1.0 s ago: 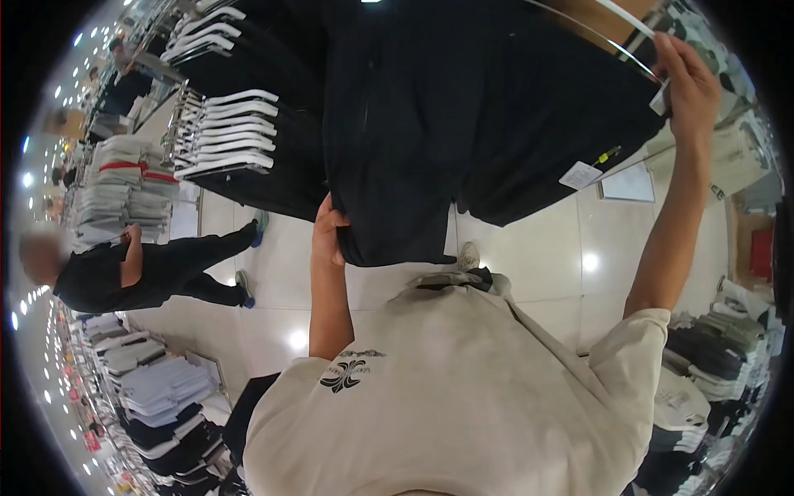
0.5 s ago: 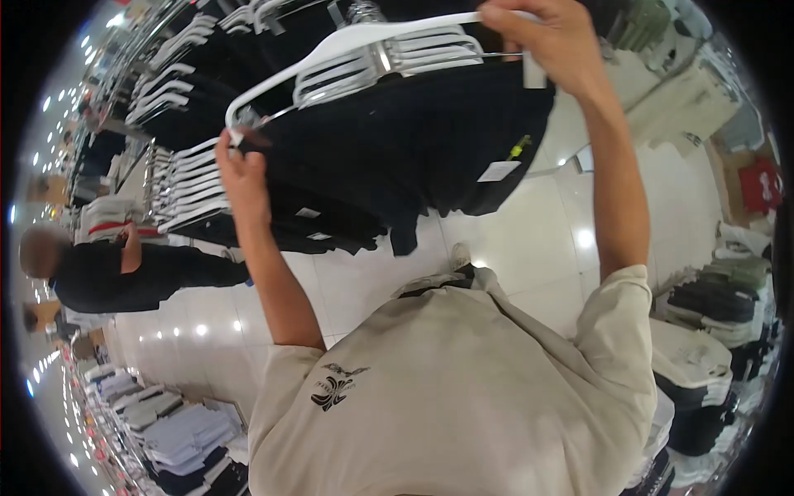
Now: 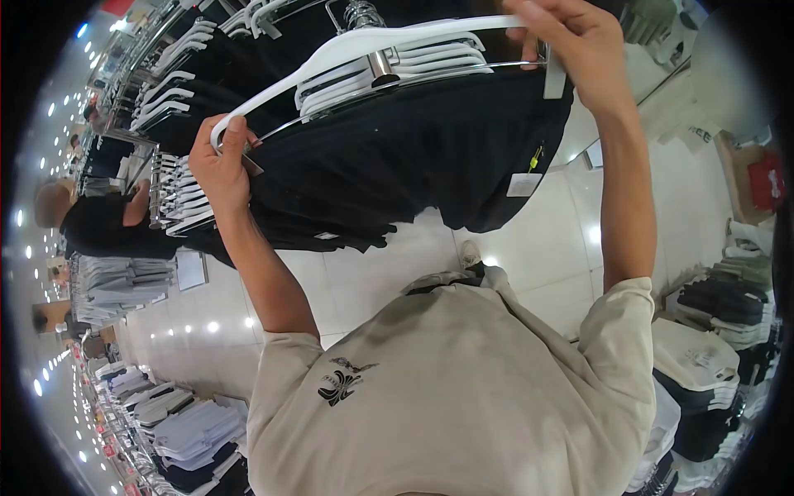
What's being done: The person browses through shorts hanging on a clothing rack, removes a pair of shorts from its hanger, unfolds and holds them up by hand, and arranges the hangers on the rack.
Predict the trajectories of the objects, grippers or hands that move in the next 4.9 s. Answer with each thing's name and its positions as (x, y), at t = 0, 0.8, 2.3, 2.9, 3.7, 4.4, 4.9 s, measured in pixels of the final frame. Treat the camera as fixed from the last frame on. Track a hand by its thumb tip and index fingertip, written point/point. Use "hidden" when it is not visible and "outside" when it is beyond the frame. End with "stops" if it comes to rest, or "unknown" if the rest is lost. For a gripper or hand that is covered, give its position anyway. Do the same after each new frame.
black shorts on white hanger: (403, 143) (376, 135) (393, 126) (401, 144) (401, 127) (427, 183) (434, 162)
left hand: (240, 112)/(240, 117) (187, 93)/(195, 102) (203, 9)/(207, 33) (216, 4)/(216, 30) (233, 51)/(231, 59) (363, 187)/(351, 192) (338, 172)/(328, 178)
right hand: (520, 11)/(514, 12) (509, 196)/(489, 169) (502, 168)/(452, 166) (492, 170)/(466, 177) (495, 178)/(480, 186) (518, 114)/(499, 107) (516, 120)/(504, 114)

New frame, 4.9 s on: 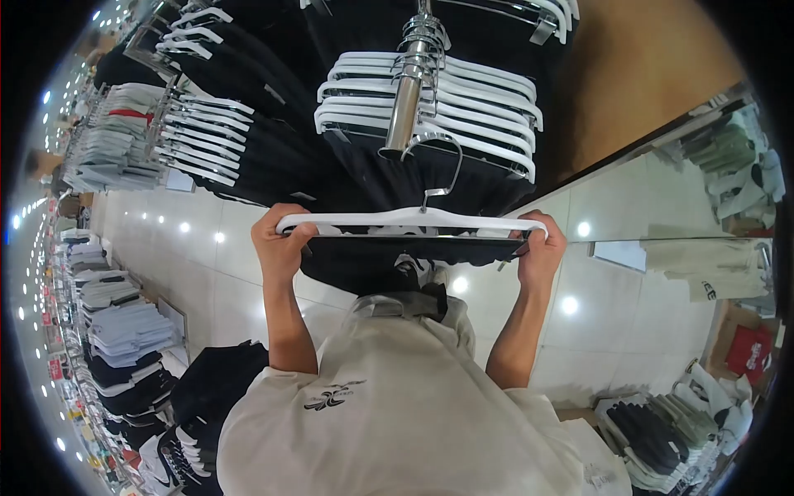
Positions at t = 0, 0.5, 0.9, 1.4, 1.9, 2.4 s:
black shorts on white hanger: (416, 248) (399, 192) (399, 173) (397, 175) (429, 168) (404, 155)
left hand: (315, 221)/(306, 215) (320, 159)/(326, 159) (339, 139)/(339, 139) (330, 135)/(316, 129) (395, 156)/(388, 126) (393, 163)/(394, 128)
right hand: (528, 232)/(520, 220) (527, 195)/(515, 195) (527, 186)/(523, 180) (537, 198)/(532, 194) (481, 161)/(497, 150) (448, 122)/(465, 110)

